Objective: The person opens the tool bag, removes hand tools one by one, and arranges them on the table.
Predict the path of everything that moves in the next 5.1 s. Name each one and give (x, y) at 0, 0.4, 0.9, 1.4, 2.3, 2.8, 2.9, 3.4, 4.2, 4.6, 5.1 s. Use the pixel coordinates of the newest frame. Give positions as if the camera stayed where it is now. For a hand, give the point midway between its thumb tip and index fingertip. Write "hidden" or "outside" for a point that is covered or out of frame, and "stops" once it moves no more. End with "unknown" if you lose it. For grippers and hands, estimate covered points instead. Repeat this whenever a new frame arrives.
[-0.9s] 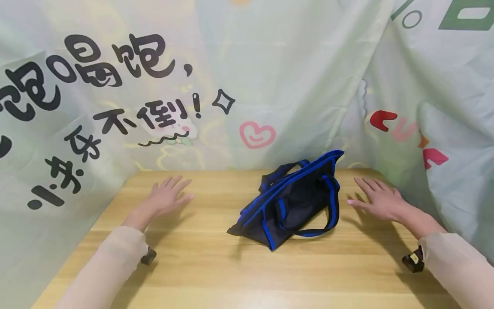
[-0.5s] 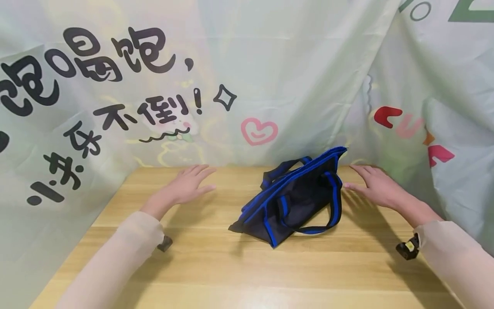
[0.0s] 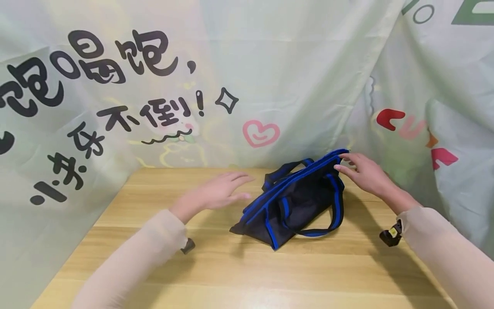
black tool bag with blue trim: (295, 203) (295, 202) (294, 202) (294, 207) (306, 218) (310, 226) (310, 225) (309, 227) (309, 227) (308, 229) (312, 224)
left hand: (256, 186) (270, 202) (267, 200) (271, 213) (313, 236) (325, 241) (321, 226) (322, 193) (321, 190) (318, 193) (318, 185)
right hand: (343, 161) (324, 164) (322, 164) (319, 167) (326, 167) (328, 170) (330, 164) (325, 146) (319, 146) (314, 144) (309, 146)

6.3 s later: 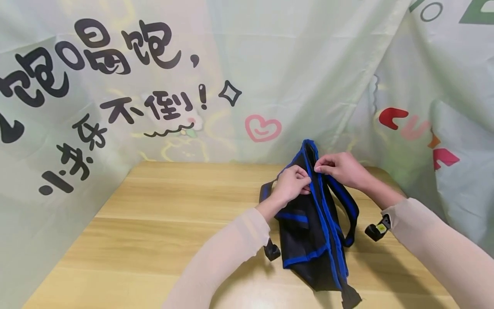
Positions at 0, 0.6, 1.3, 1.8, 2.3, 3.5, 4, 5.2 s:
black tool bag with blue trim: (312, 219) (312, 218) (313, 217) (316, 217) (316, 216) (314, 217) (317, 211) (318, 210)
left hand: (315, 179) (313, 176) (311, 174) (308, 172) (305, 171) (305, 185) (279, 192) (300, 178)
right hand: (320, 169) (325, 191) (341, 232) (353, 264) (364, 290) (338, 187) (360, 187) (369, 189)

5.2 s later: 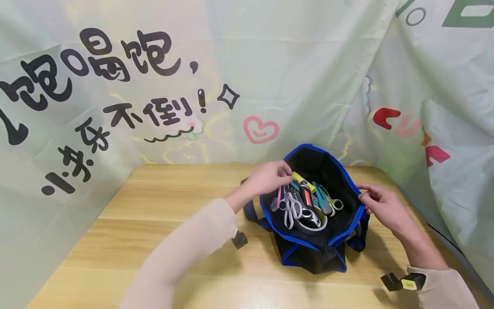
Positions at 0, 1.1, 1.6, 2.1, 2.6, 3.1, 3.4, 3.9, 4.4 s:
white-handled scissors: (291, 204) (295, 205) (298, 202) (298, 183) (257, 180) (223, 193) (218, 201) (228, 207) (229, 206)
left hand: (296, 178) (300, 199) (304, 195) (303, 174) (265, 168) (231, 180) (225, 191) (234, 199) (234, 199)

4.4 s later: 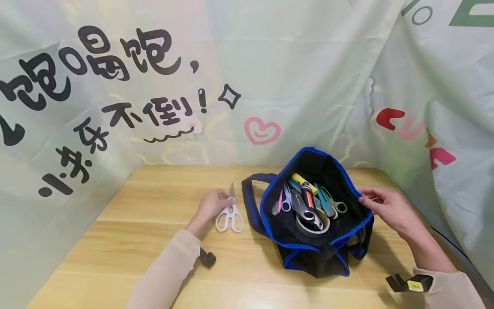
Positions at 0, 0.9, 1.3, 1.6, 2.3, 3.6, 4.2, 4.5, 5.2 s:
silver utility knife: (299, 203) (299, 203) (299, 203) (299, 203) (300, 199) (289, 211) (275, 191) (260, 180) (226, 184)
left hand: (235, 201) (238, 184) (267, 171) (299, 181) (306, 198) (296, 210) (283, 189) (267, 177) (231, 179)
right hand: (364, 196) (364, 196) (364, 196) (363, 197) (363, 198) (364, 206) stops

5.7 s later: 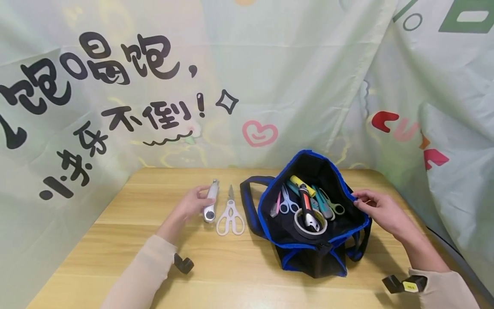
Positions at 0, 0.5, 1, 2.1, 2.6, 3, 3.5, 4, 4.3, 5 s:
left hand: (216, 194) (215, 202) (212, 205) (212, 205) (217, 188) (247, 175) (294, 171) (317, 173) (316, 183) (311, 200)

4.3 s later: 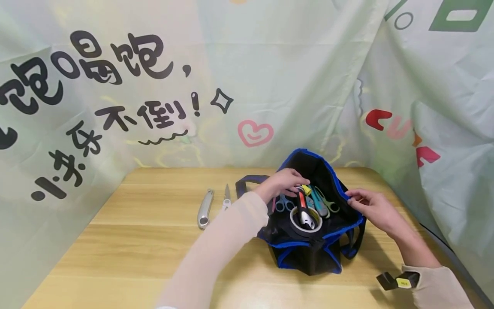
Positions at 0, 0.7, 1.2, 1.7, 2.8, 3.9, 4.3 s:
black, red and silver utility knife: (303, 205) (303, 207) (304, 203) (304, 194) (290, 167) (220, 173) (194, 191)
left hand: (311, 182) (307, 198) (307, 193) (310, 187) (295, 156) (226, 160) (200, 177)

